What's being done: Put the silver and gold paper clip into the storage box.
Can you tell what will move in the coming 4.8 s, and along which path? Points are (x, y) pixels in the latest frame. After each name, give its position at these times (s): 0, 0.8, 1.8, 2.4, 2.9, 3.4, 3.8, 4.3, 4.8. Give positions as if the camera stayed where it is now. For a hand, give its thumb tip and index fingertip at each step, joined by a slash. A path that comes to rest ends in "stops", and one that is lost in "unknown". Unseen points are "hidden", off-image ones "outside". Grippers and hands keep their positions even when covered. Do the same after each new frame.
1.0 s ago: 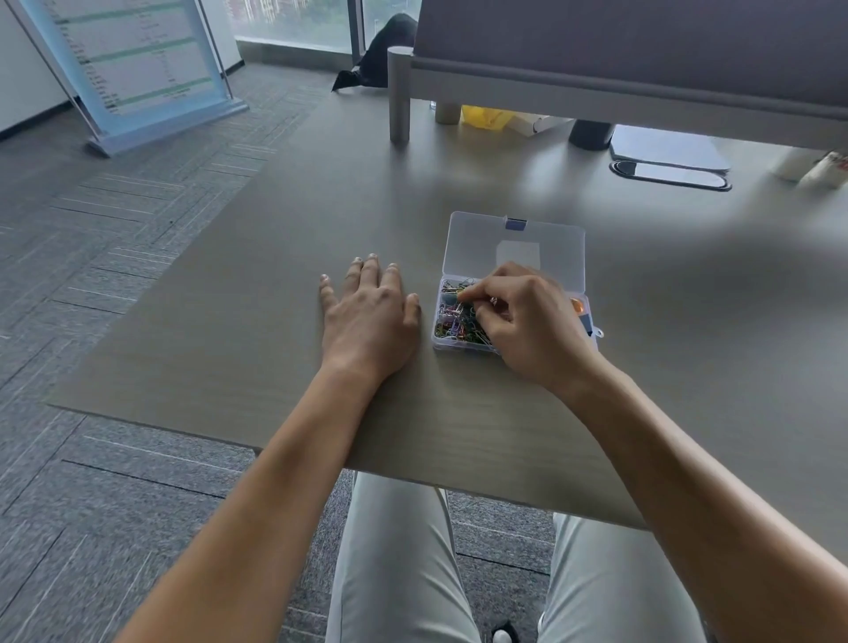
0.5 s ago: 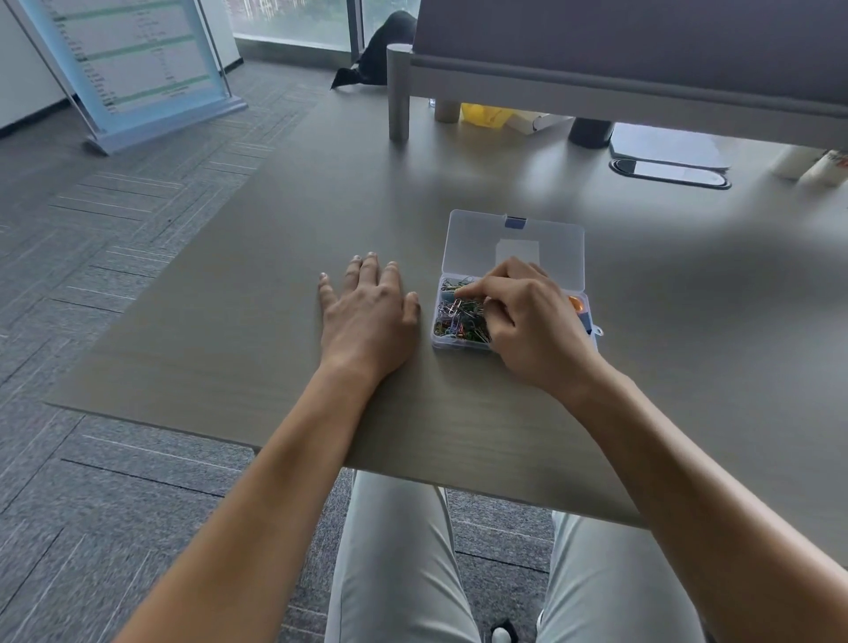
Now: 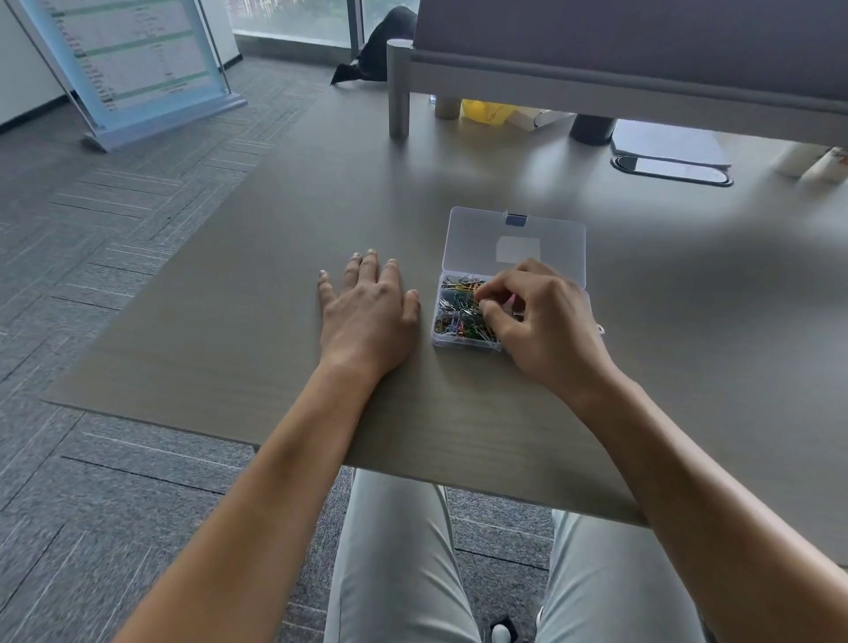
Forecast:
clear plastic storage box: (513, 288) (513, 288) (513, 288) (513, 288) (513, 288) (513, 288) (513, 288) (513, 288) (604, 293)
left hand: (408, 289)/(388, 259) (408, 290)/(388, 259) (408, 290)/(388, 261) (419, 296)/(413, 267) (455, 337)/(451, 296) (464, 344)/(444, 288) (465, 343)/(438, 283) (507, 342)/(456, 294) (629, 313)/(549, 275)
right hand: (487, 302)/(478, 299) (486, 304)/(452, 302) (471, 329)/(453, 317) (508, 331)/(500, 310) (503, 336)/(492, 318) (508, 314)/(502, 297) (509, 313)/(505, 295) (586, 291)/(591, 287) (699, 283)/(715, 267)

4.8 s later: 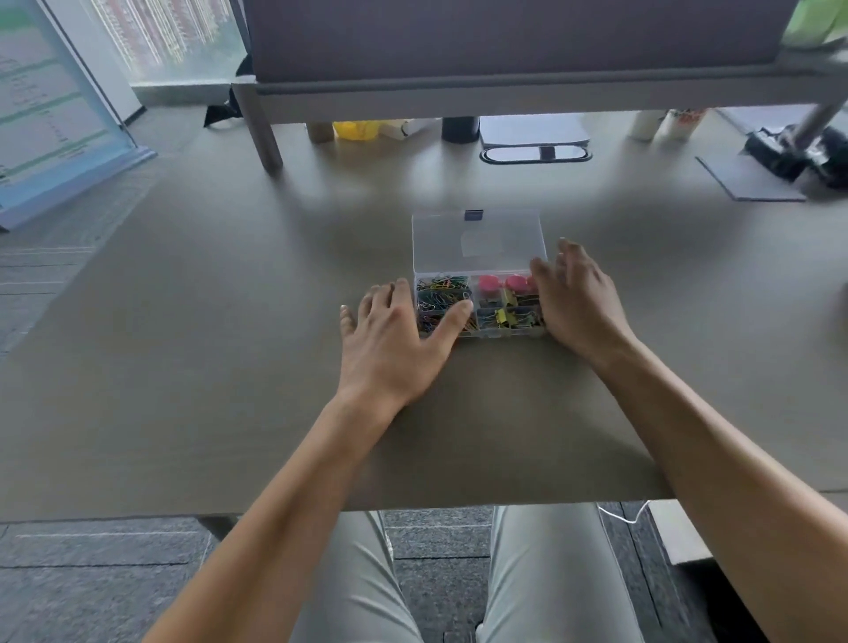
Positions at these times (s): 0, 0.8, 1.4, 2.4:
clear plastic storage box: (481, 282) (486, 299) (490, 304) (489, 309)
left hand: (465, 303)/(406, 279) (396, 237)/(444, 284) (459, 319)/(449, 288) (496, 355)/(466, 300)
right hand: (538, 260)/(559, 240) (573, 223)/(542, 269) (541, 315)/(534, 289) (512, 354)/(520, 324)

